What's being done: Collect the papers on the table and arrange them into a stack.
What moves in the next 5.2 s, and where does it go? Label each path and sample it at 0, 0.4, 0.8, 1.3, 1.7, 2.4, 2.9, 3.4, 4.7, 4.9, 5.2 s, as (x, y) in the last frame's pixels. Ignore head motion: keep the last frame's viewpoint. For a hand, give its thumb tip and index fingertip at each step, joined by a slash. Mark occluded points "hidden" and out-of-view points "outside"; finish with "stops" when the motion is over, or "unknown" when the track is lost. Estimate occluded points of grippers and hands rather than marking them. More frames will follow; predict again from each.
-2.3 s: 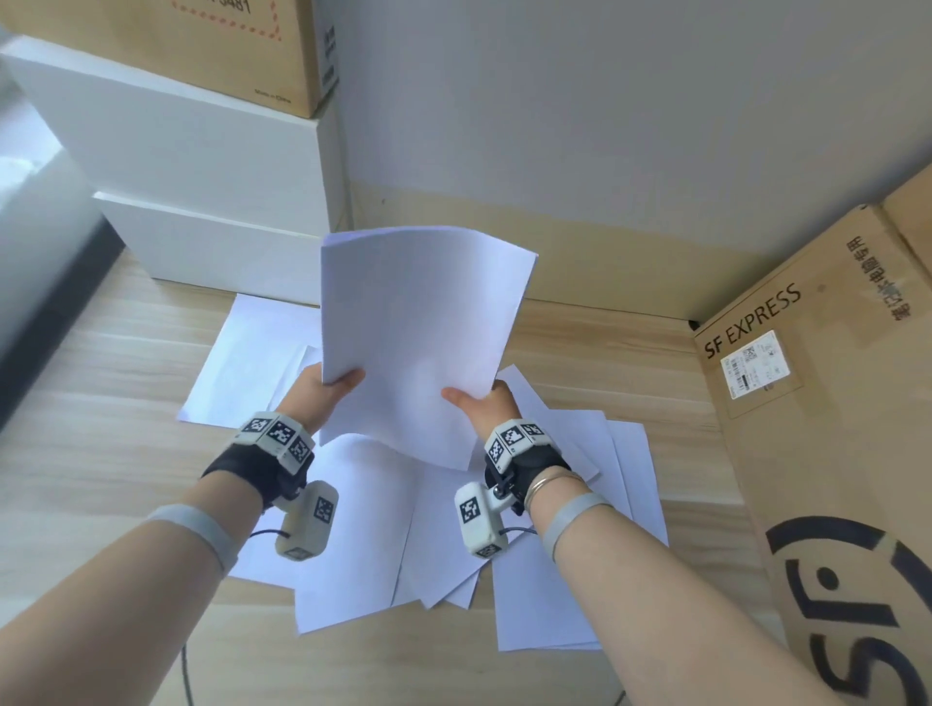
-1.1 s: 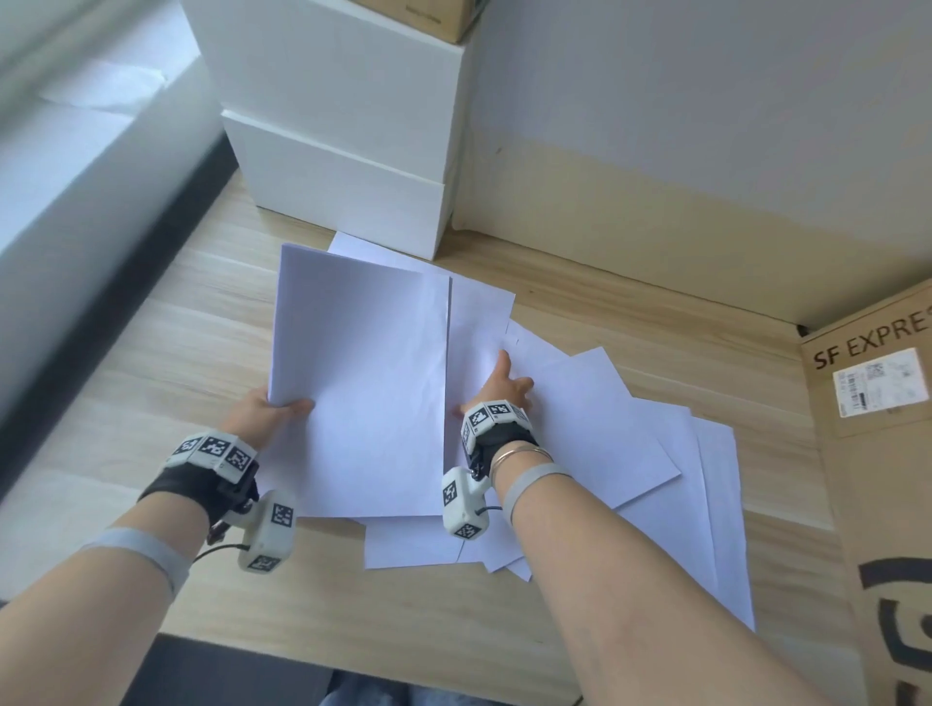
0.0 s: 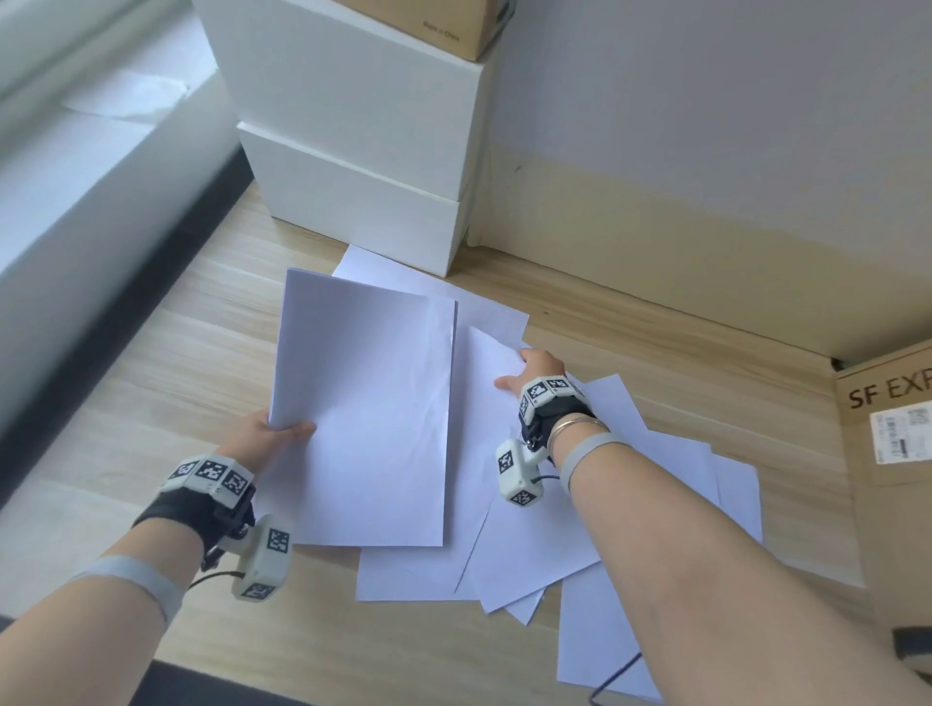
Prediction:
stack of white paper: (361, 413) (400, 405) (415, 409) (403, 410) (410, 409) (421, 418) (408, 416) (400, 425) (386, 406) stops
bunch of white paper sheets: (542, 473) (549, 469) (551, 489) (542, 493) (551, 504) (561, 509) (585, 432) (575, 383) hidden hidden hidden
white paper sheet: (430, 288) (430, 288) (430, 288) (430, 288) (430, 288) (430, 288) (430, 288) (430, 288) (430, 288) (419, 220) (497, 241)
left hand: (318, 433)/(308, 423) (348, 421)/(344, 416) (365, 422)/(359, 417) (356, 425)/(353, 420) (362, 422)/(359, 418) (372, 430)/(369, 425) (361, 434)/(359, 432) (352, 447)/(338, 443) (346, 425)/(332, 427) (350, 425)/(343, 429) (353, 427)/(339, 433)
right hand: (498, 384)/(522, 361) (609, 436)/(631, 419) (602, 429)/(606, 400) (518, 435)/(506, 378) (546, 432)/(543, 406) (565, 429)/(557, 412) (641, 397)/(636, 379) (662, 397)/(650, 393) (474, 341)/(490, 301) (470, 336)/(489, 303) (500, 334)/(515, 330)

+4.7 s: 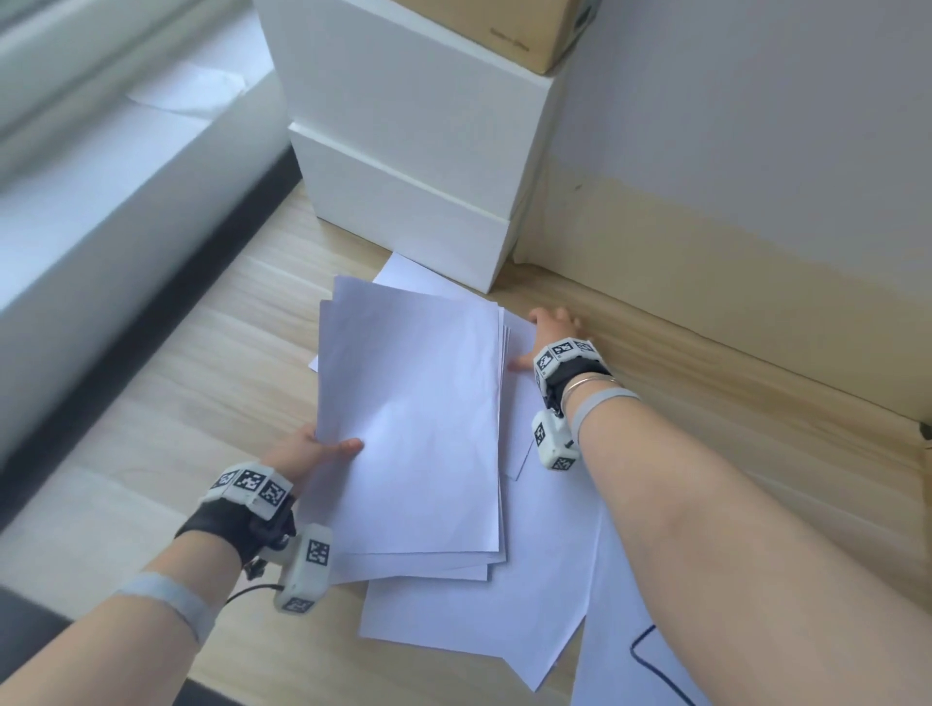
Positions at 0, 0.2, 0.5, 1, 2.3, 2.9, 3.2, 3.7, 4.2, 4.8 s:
stack of white paper: (412, 428) (415, 429) (418, 432) (473, 466) (533, 502) (544, 504) (543, 506) (513, 493) (529, 507) (615, 393)
white paper sheet: (444, 291) (450, 293) (510, 327) (638, 514) (714, 601) (729, 601) (759, 549) (695, 500) hidden hidden
white paper sheets: (623, 626) (623, 626) (623, 626) (623, 626) outside (632, 694) (652, 655) (603, 605) hidden hidden
left hand: (369, 446)/(356, 442) (373, 447)/(366, 447) (376, 448)/(362, 450) (421, 476)/(412, 470) (487, 506)/(478, 495) (501, 505)/(493, 497) (492, 502)/(491, 498) (482, 504)/(479, 487) (496, 493)/(479, 480) (560, 461)/(545, 432)
right hand: (511, 365)/(532, 323) (508, 360)/(532, 325) (540, 363)/(556, 359) (701, 561)/(708, 554) (780, 691)/(793, 678) (815, 686)/(821, 672) (848, 670)/(836, 670) (777, 605)/(763, 584) (630, 534)/(641, 556) (685, 462)/(685, 449)

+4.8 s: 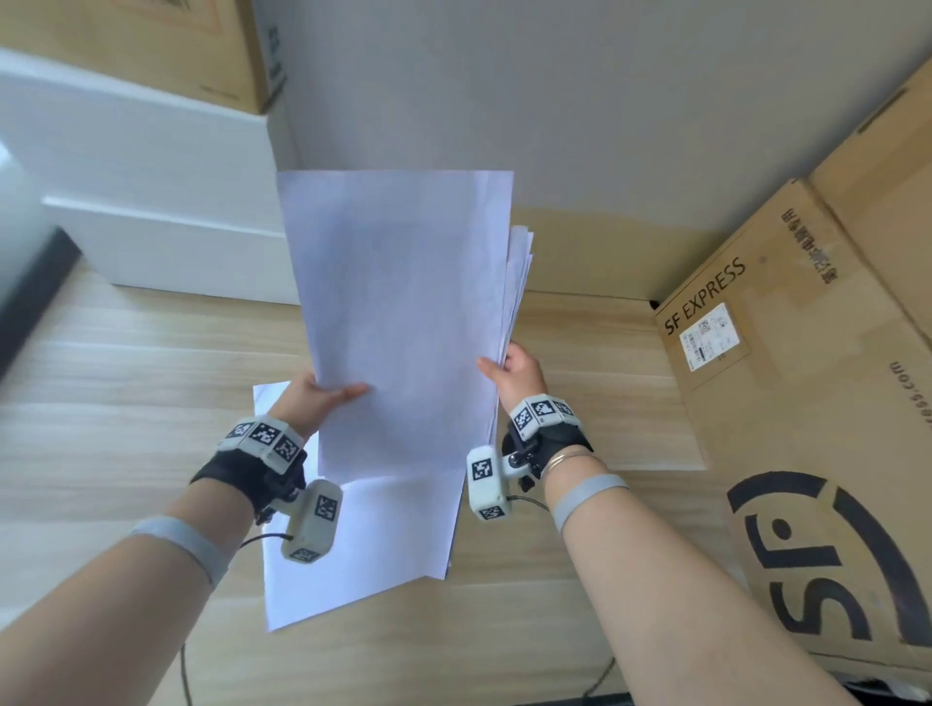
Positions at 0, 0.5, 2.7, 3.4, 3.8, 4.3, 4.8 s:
stack of white paper: (408, 332) (394, 331) (263, 449) (252, 472) (262, 469) (289, 465) (329, 457)
loose white paper sheets: (364, 524) (364, 524) (367, 453) (351, 464) (358, 459) (396, 444) (472, 418)
left hand: (372, 388)/(366, 379) (348, 299)/(327, 256) (213, 474)/(199, 473) (199, 497)/(193, 499) (208, 494)/(200, 496) (241, 485)/(232, 484) (281, 472)/(270, 472)
right hand: (480, 366)/(481, 359) (448, 320)/(462, 285) (426, 427)/(465, 370) (379, 458)/(396, 440) (374, 455)/(397, 437) (451, 419)/(457, 385) (540, 381)/(537, 377)

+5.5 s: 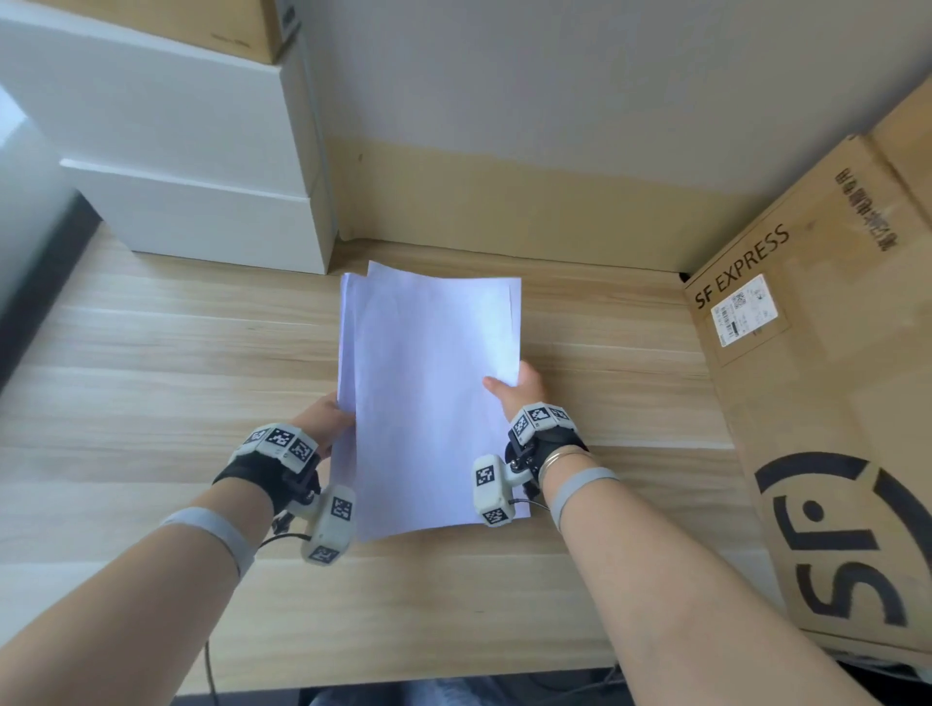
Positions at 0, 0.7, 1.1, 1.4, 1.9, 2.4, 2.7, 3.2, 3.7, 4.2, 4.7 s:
stack of white paper: (428, 400) (457, 301) (461, 289) (458, 289) (457, 292) (441, 310) (450, 292) (449, 303) (457, 308) (468, 319) (463, 323)
left hand: (372, 418)/(372, 417) (408, 270)/(396, 253) (379, 185)/(382, 199) (415, 233)/(378, 189) (404, 298)/(400, 285) (394, 337)/(389, 318) (388, 315)/(388, 316) (379, 311)/(378, 307) (392, 320)/(377, 308) (398, 349)/(387, 325) (400, 355)/(382, 337)
right hand: (488, 383)/(504, 368) (512, 288)/(533, 269) (560, 211)/(551, 237) (530, 214)/(552, 207) (498, 298)/(514, 291) (475, 337)/(494, 330) (526, 231)/(570, 167) (486, 260)/(512, 262) (535, 306)/(540, 308) (510, 372)/(527, 365) (505, 381)/(516, 384)

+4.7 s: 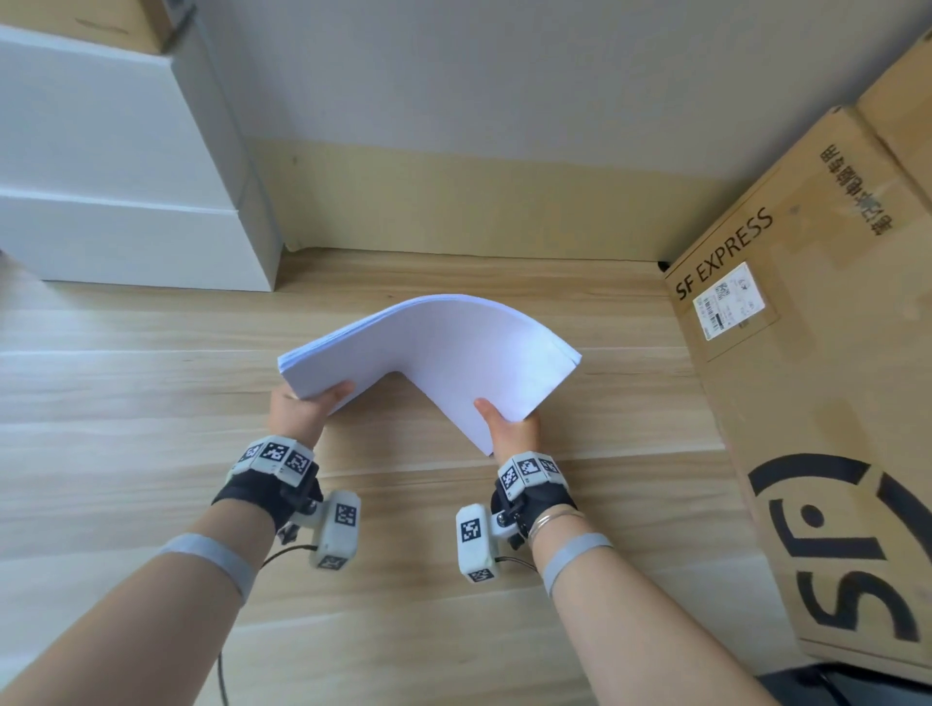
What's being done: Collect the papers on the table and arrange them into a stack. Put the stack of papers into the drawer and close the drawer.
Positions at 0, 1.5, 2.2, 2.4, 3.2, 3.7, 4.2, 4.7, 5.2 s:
stack of white paper: (425, 341) (429, 348) (433, 397) (407, 491) outside outside outside outside outside
left hand: (356, 383)/(334, 364) (358, 366)/(345, 377) (370, 386)/(347, 407) (358, 435)/(341, 438) outside outside outside outside outside
right hand: (477, 400)/(489, 404) (482, 320)/(482, 314) (468, 362)/(469, 355) (458, 401)/(459, 392) outside/(323, 685) outside outside outside outside

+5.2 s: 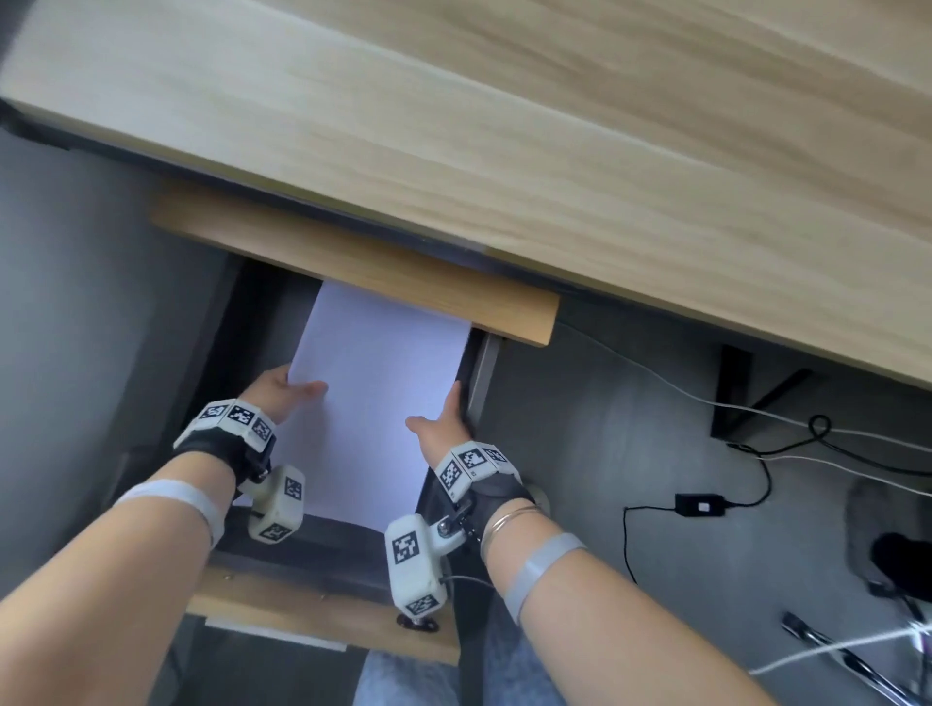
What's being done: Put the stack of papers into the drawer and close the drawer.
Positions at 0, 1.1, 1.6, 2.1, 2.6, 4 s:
stack of white paper: (371, 400) (393, 421) (393, 421) (393, 421) (393, 421) hidden
wood-fronted drawer: (328, 473) (328, 473) (308, 475) (312, 481) (341, 395) (409, 314)
left hand: (326, 385)/(320, 377) (318, 385)/(306, 355) (175, 530)/(181, 508) (202, 593)/(135, 572) (268, 492)/(268, 488) (379, 344)/(393, 305)
right hand: (414, 418)/(460, 379) (450, 403)/(435, 392) (446, 421)/(416, 413) (458, 441)/(424, 435) (512, 412)/(486, 398) (560, 385)/(531, 369)

